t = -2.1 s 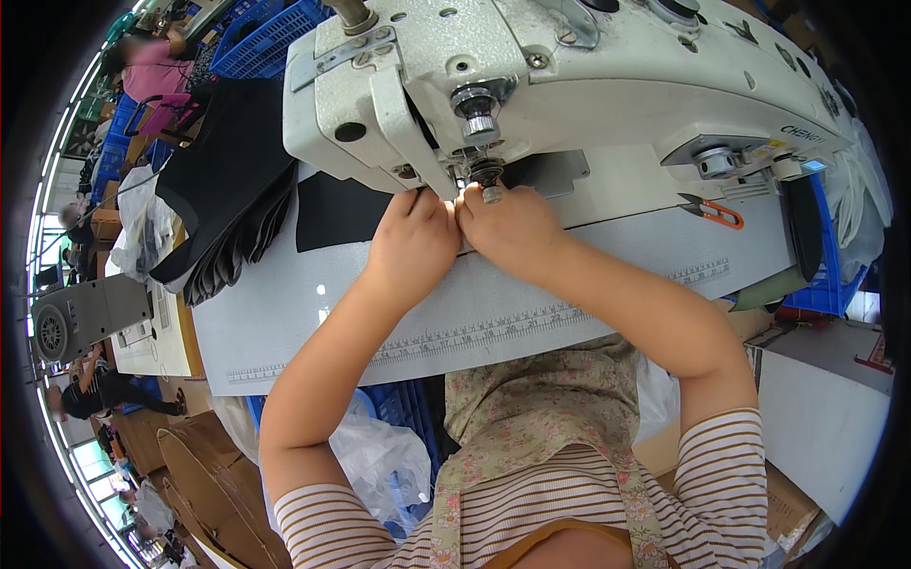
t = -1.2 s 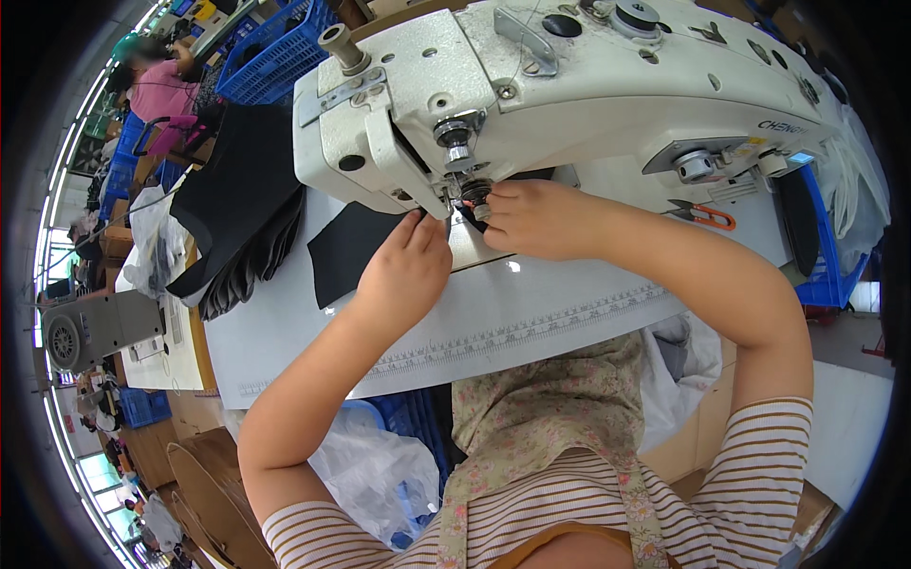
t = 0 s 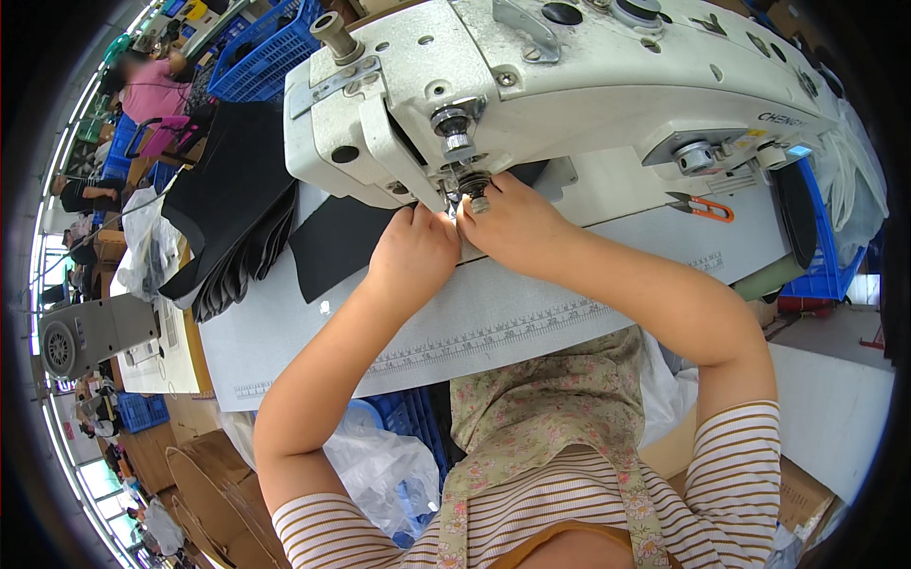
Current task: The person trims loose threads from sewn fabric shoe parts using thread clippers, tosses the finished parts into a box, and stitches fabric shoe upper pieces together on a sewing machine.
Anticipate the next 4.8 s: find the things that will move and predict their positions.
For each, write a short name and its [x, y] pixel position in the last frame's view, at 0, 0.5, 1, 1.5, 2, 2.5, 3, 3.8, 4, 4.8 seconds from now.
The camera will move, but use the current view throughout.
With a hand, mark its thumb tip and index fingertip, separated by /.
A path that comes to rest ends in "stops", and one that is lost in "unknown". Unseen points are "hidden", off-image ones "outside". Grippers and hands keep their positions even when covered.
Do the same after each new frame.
black fabric shoe upper piece: [353, 233] [412, 223] [406, 218] [336, 226] [356, 227] [358, 223] [366, 223] [373, 225] [377, 225] [373, 243]
left hand: [438, 235]/[435, 226] [380, 249]/[396, 218] [377, 244]/[391, 222] [406, 259]/[419, 238] [428, 265]/[429, 251] [432, 260]/[433, 250] [434, 266]/[435, 250] [434, 254]/[432, 245] [438, 248]/[435, 244] [446, 261]/[441, 250]
right hand: [485, 229]/[488, 220] [522, 234]/[507, 207] [528, 213]/[504, 164] [517, 200]/[509, 185] [510, 234]/[504, 224] [505, 236]/[502, 232] [500, 231]/[489, 223] [491, 231]/[493, 223] [491, 229]/[485, 219] [496, 247]/[498, 240]

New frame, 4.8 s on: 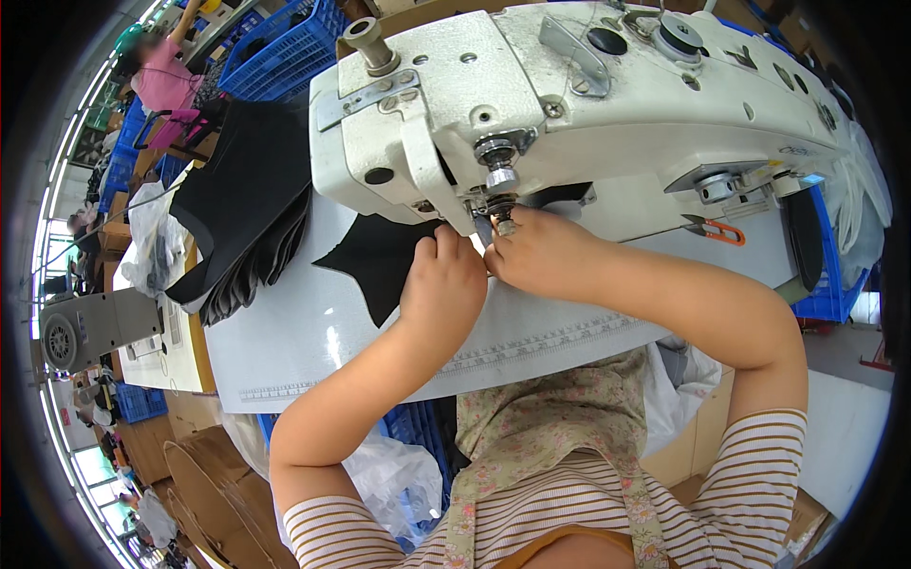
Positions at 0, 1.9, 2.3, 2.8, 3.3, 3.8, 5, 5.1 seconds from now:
black fabric shoe upper piece: [387, 253] [410, 241] [410, 241] [412, 241] [417, 239] [416, 234] stops

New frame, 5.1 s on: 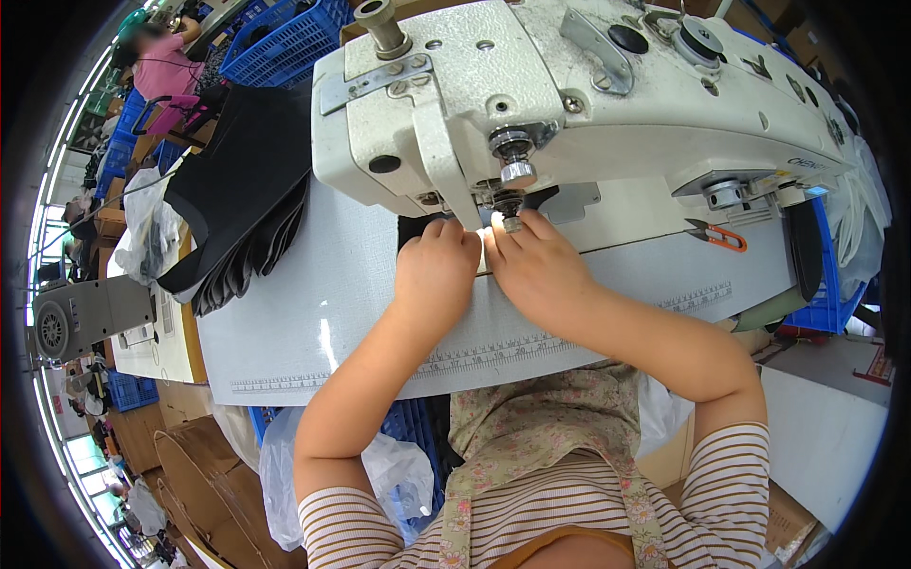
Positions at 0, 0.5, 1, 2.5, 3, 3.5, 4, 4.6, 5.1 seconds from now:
black fabric shoe upper piece: [419, 225] [408, 223] [409, 222] [415, 218] [419, 216] [435, 204] stops
orange thread clippers: [719, 236] [719, 236] [719, 236] [717, 235] [622, 259] [539, 231] [547, 230] [554, 230] [560, 227]
left hand: [461, 258]/[461, 250] [464, 246]/[465, 233] [466, 247]/[485, 228] [469, 244]/[491, 220] [472, 248]/[489, 227] [483, 252]/[487, 236] [484, 253]/[489, 230] stops
right hand: [512, 266]/[511, 249] [504, 263]/[504, 245] [548, 220]/[541, 200] [721, 259]/[717, 235] [629, 281]/[623, 253] [543, 239]/[543, 221] [542, 239]/[556, 236] stops

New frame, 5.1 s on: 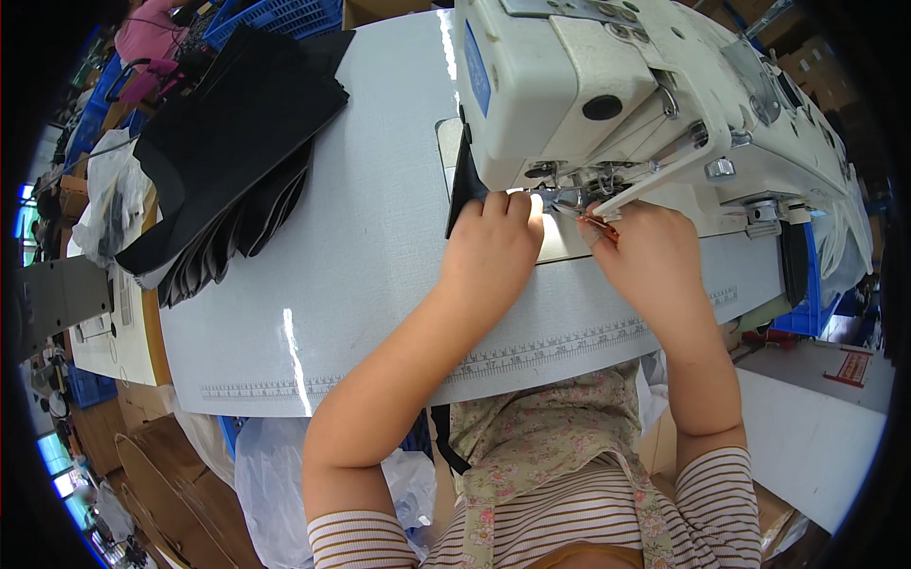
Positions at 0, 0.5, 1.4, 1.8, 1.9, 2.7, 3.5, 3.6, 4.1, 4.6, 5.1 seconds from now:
black fabric shoe upper piece: [468, 182] [464, 184] [443, 206] [440, 206] [435, 207] [443, 199] [450, 195] [451, 192] [512, 203] [499, 208] [502, 209]
orange thread clippers: [595, 222] [623, 251] [694, 237] stops
left hand: [519, 242]/[528, 214] [518, 242]/[528, 214] [506, 240]/[516, 218] [496, 241]/[508, 224] [489, 238]/[501, 219] [494, 232]/[495, 220] [487, 248]/[492, 226] [488, 246]/[494, 226] [484, 232]/[486, 217] [475, 202]/[472, 190] [480, 213]/[473, 216]
right hand: [594, 227]/[611, 227] [626, 255]/[634, 236] [579, 219]/[578, 205] [576, 220]/[574, 211] [573, 222]/[571, 214] [549, 243]/[542, 222] [529, 253]/[531, 245] [527, 253]/[530, 246] [521, 246]/[522, 240] [535, 229]/[528, 208] [546, 219]/[547, 215]

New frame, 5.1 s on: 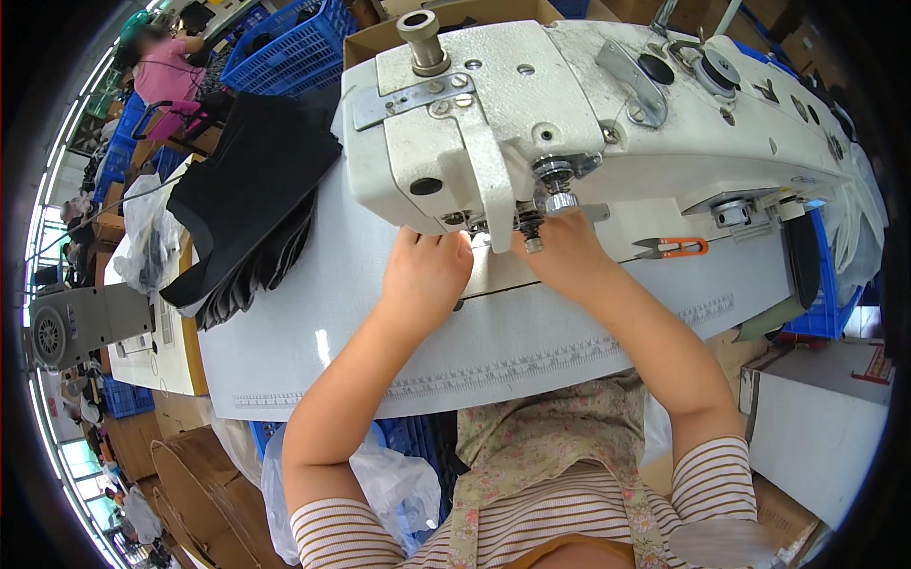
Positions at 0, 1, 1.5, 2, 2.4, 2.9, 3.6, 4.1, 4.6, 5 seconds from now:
black fabric shoe upper piece: [477, 239] [479, 238] [462, 241] [468, 236] [485, 232] [477, 239] [473, 235] [470, 240] [442, 239] [444, 239]
left hand: [457, 245]/[452, 248] [464, 261]/[462, 259] [442, 259]/[445, 247] [458, 262]/[461, 252] [474, 240]/[473, 244] [467, 254]/[466, 253] [431, 268]/[446, 247] [454, 270]/[462, 257] [465, 280]/[472, 264] [467, 281]/[473, 268]
right hand: [520, 245]/[522, 241] [507, 260]/[508, 253] [536, 243]/[528, 236] [516, 254]/[516, 249] [519, 253]/[517, 249] [518, 257]/[514, 248] [541, 242]/[540, 234] [529, 252]/[531, 248] [527, 254]/[527, 249] [523, 263]/[524, 258]

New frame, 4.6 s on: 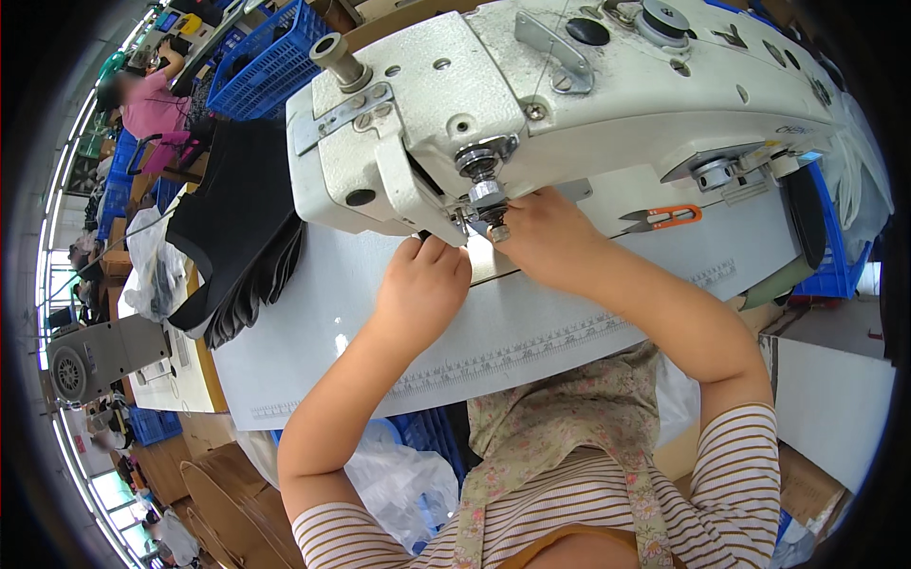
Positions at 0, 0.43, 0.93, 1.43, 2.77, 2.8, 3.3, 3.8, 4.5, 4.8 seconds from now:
black fabric shoe upper piece: [426, 236] [428, 236] [430, 234] [449, 229] [479, 245] [479, 245] [474, 233] [472, 229] [473, 219] [475, 219]
left hand: [453, 273]/[458, 257] [456, 275]/[460, 261] [454, 273]/[455, 271] [458, 269]/[455, 265] [458, 265]/[457, 258] [458, 265]/[456, 258] [451, 264]/[455, 246] [448, 266]/[452, 247] [440, 255]/[439, 251] [440, 252]/[443, 244]
right hand: [512, 241]/[512, 236] [510, 250]/[510, 245] [503, 259]/[504, 250] [501, 259]/[501, 251] [512, 253]/[514, 247] [511, 253]/[513, 247] [509, 250]/[499, 237] [506, 247]/[493, 231] [512, 229]/[496, 220] [513, 230]/[507, 228]

